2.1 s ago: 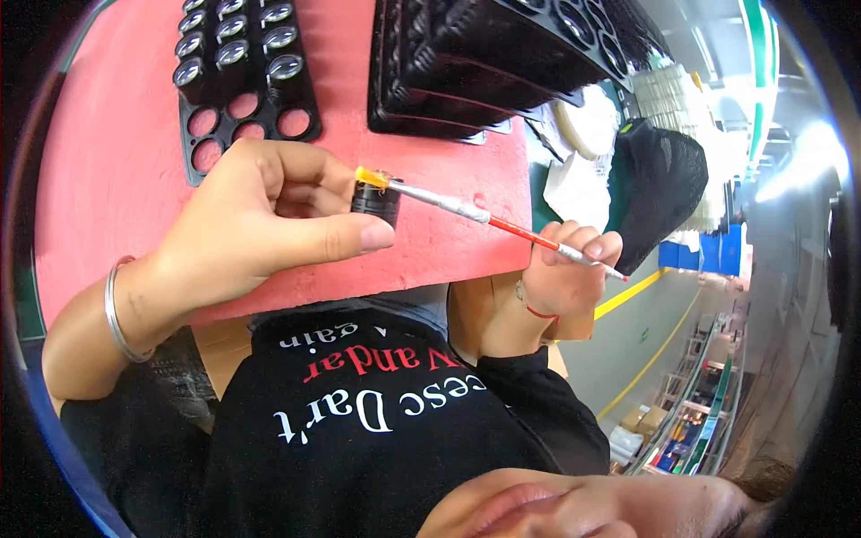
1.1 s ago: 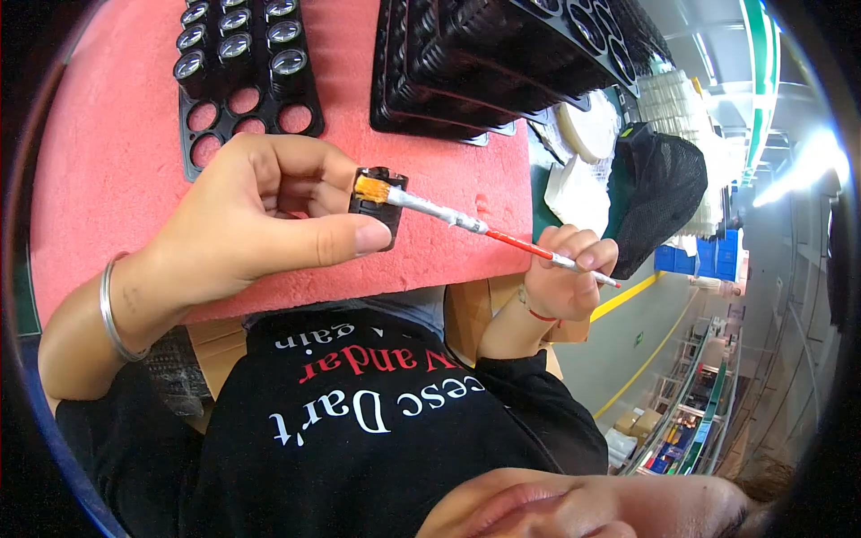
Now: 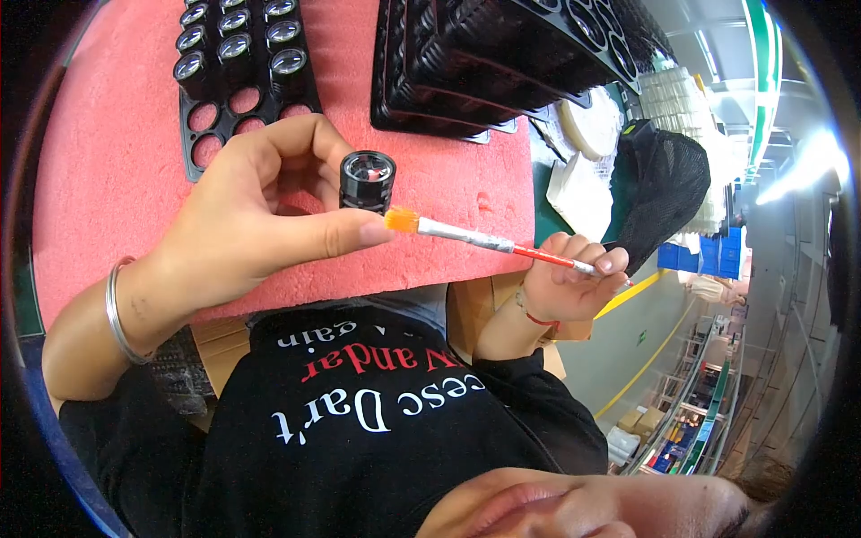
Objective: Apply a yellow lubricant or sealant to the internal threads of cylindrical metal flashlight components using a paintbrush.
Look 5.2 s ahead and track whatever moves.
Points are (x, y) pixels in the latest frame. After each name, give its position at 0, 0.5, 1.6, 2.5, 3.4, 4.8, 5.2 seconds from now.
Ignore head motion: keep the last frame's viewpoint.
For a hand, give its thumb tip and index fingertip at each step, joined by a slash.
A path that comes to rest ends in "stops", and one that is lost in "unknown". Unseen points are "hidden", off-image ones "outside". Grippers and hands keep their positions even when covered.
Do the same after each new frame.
red-handled paintbrush: (511, 247) (503, 225) (541, 240) (524, 255) (619, 267) (540, 228) (518, 218)
black cylindrical flashlight head: (366, 183) (369, 182) (241, 71) (234, 89) stops
black cylindrical flashlight head: hidden hidden hidden hidden outside (384, 148) (388, 158)
left hand: (382, 235)/(345, 186) (383, 230)/(354, 185) (238, 119)/(233, 62) unknown
right hand: (630, 280)/(603, 270) (624, 274)/(595, 260) (636, 263)/(613, 262) (629, 268)/(602, 266) (670, 328)/(661, 319) (644, 279)/(619, 266) (634, 277)/(606, 259)

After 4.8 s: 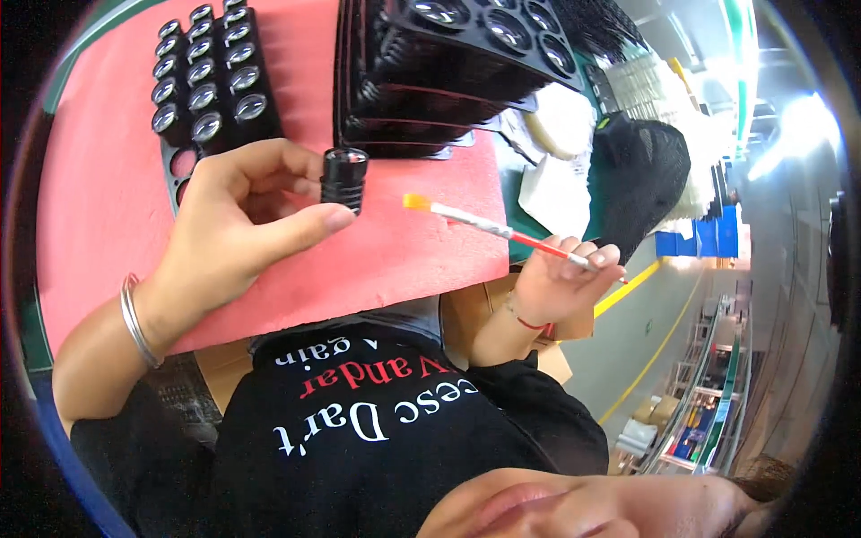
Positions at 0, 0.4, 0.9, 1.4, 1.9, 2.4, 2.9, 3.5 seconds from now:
red-handled paintbrush: (514, 235) (490, 228) (484, 226) (492, 233) (499, 239) (531, 249) (524, 250) (501, 268)
black cylindrical flashlight head: (343, 180) (348, 189) (347, 191) (353, 206) (354, 225) (338, 246) (159, 164) (177, 157)
left hand: (339, 215)/(319, 192) (346, 225)/(329, 198) (341, 228)/(335, 192) (335, 244)/(348, 197) (327, 260)/(351, 219) (312, 256)/(325, 212) (164, 188)/(154, 162) (182, 97)/(146, 15)
right hand: (625, 274)/(596, 264) (613, 273)/(582, 258) (605, 272)/(574, 261) (605, 270)/(575, 263) (611, 268)/(580, 261) (616, 258)/(593, 259) (617, 263)/(590, 263) (611, 266)/(586, 266)

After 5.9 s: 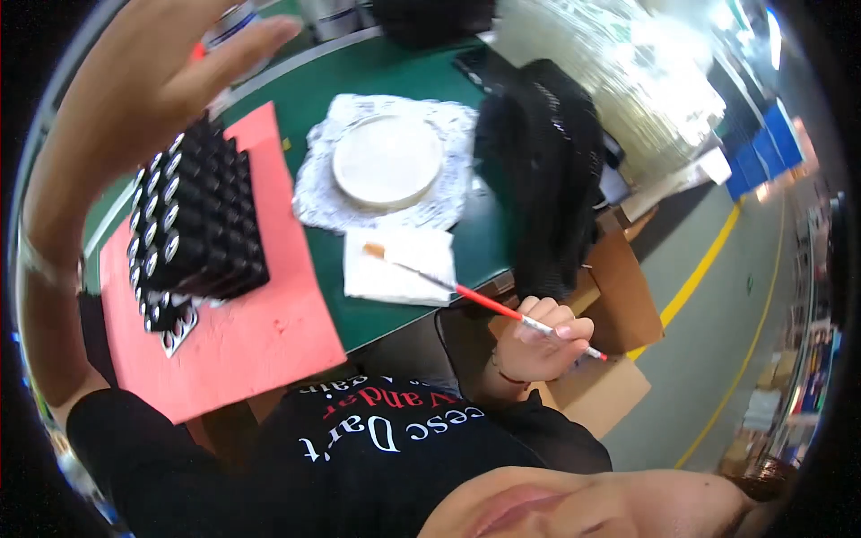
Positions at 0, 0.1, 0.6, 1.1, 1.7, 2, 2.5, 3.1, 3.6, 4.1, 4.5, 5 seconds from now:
red-handled paintbrush: (484, 301) (442, 279) (452, 244) (458, 242) (458, 238) (479, 204) (339, 332) (330, 324) (337, 319) (357, 322) (349, 324) (347, 322)
black cylindrical flashlight head: hidden hidden (136, 286) (222, 375) (214, 353) (215, 347) (215, 339) (215, 338) (219, 342) (199, 361) (176, 326) (178, 316)
left hand: (294, 14)/outside (92, 186)/(91, 153) (145, 296)/(125, 282) (225, 378)/(221, 358) (216, 360)/(212, 337) (220, 362)/(213, 339) (210, 363)/(213, 346) (209, 364)/(214, 343) (211, 364)/(215, 338) (194, 370)/(180, 353) (177, 340)/(168, 327) (182, 333)/(174, 328)
right hand: (588, 341)/(557, 330) (546, 341)/(513, 320) (519, 324)/(510, 293) (483, 259)/(483, 239) (485, 241)/(478, 233) (579, 256)/(540, 246) (407, 355)/(379, 348) (386, 358)/(371, 344) (397, 352)/(378, 341) (422, 341)/(396, 340) (418, 346)/(391, 344) (419, 348)/(389, 346)

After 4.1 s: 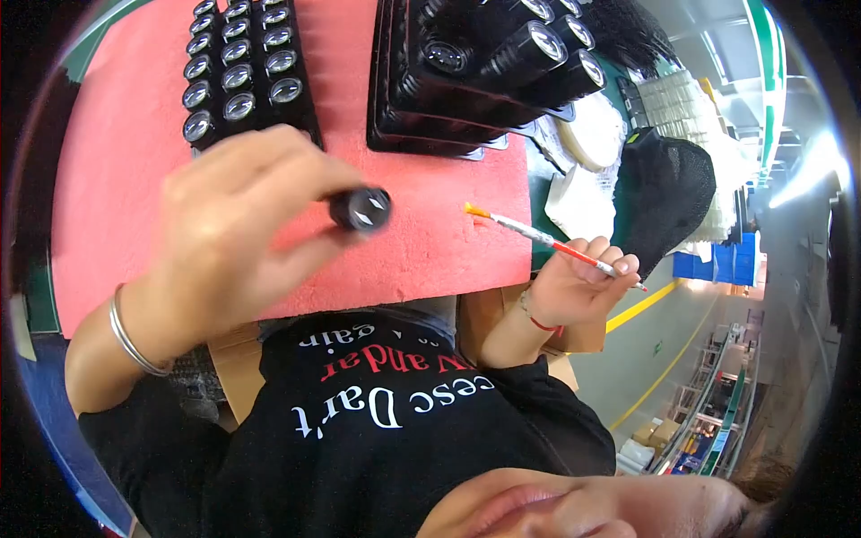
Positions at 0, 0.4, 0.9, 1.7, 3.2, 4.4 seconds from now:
red-handled paintbrush: (554, 243) (545, 242) (543, 240) (545, 233) (537, 238) (529, 240)
black cylindrical flashlight head: (361, 208) (293, 132) (301, 119) hidden hidden (289, 131)
left hand: (325, 220)/(342, 178) (282, 156)/(268, 128) (292, 150)/(268, 136) (347, 80)/(332, 55) (310, 98)/(300, 37) (399, 224)/(394, 193)

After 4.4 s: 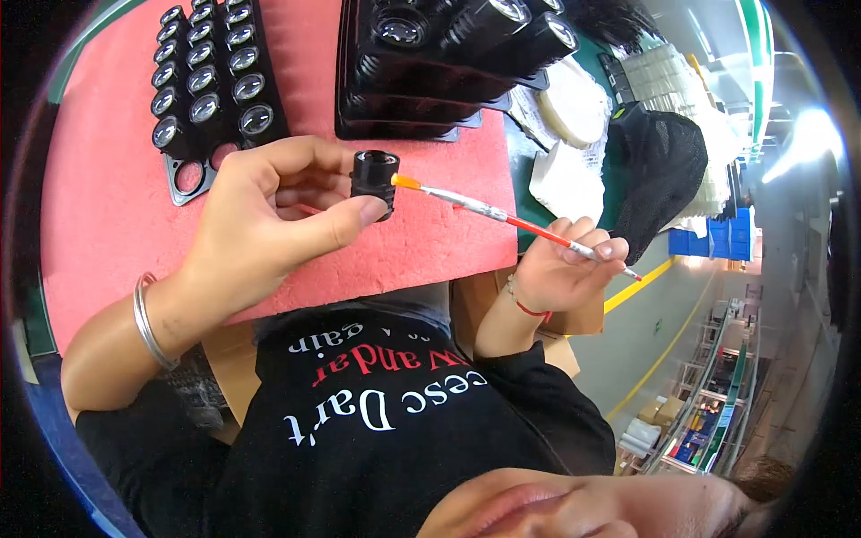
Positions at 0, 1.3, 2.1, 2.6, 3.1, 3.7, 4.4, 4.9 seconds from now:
red-handled paintbrush: (517, 222) (522, 212) (512, 221) (518, 219) (531, 239) (520, 233) (519, 229) (575, 229)
black cylindrical flashlight head: (374, 184) (376, 187) (371, 179) (380, 196) (330, 230) (218, 142) (211, 149) (211, 149)
left hand: (373, 212)/(368, 180) (363, 212)/(376, 169) (374, 214)/(357, 173) (365, 226)/(371, 177) (309, 242)/(318, 188) (217, 168)/(187, 150) outside outside
right hand: (627, 268)/(602, 254) (625, 265)/(602, 253) (629, 266)/(599, 247) (628, 251)/(596, 239) (634, 257)/(605, 252) (627, 263)/(598, 252) (620, 261)/(593, 247) (653, 282)/(631, 264)

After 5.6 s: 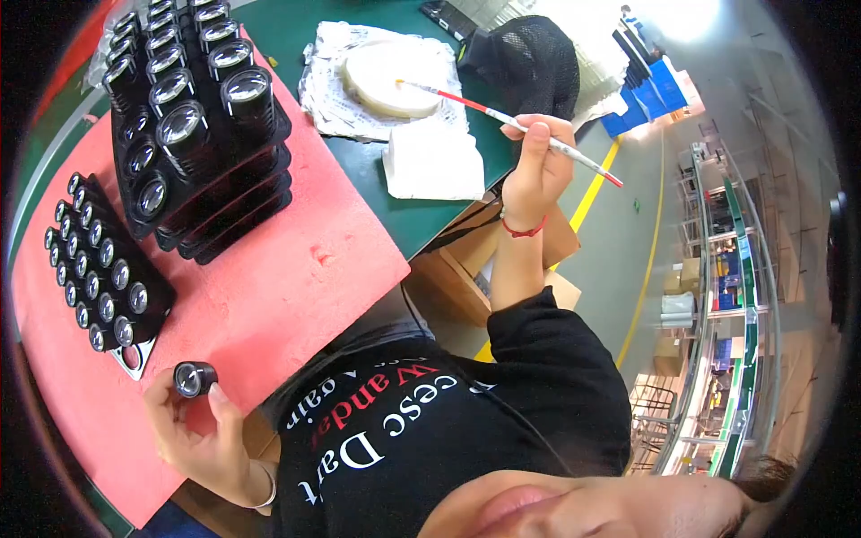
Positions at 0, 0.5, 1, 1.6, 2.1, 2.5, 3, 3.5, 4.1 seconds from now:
red-handled paintbrush: (513, 122) (526, 112) (375, 268) (329, 298) (330, 294) (322, 280) (341, 277) stops
black cylindrical flashlight head: (195, 379) (195, 378) (182, 364) (189, 360) (189, 361) (191, 367) (130, 356) (125, 356) (123, 355)
left hand: (209, 395)/(176, 373) (204, 394)/(176, 371) (196, 387)/(175, 369) (205, 386)/(183, 367) (203, 386)/(180, 359) (201, 392)/(177, 357) (139, 376)/(115, 372) (135, 371)/(117, 375) unknown
right hand: (541, 126)/(523, 121) (601, 133)/(583, 128) (506, 247)/(463, 252) (461, 288)/(423, 281) (456, 286)/(420, 275) (453, 284)/(420, 272) (468, 268)/(435, 260) (466, 263)/(432, 260) (470, 260)/(432, 253)

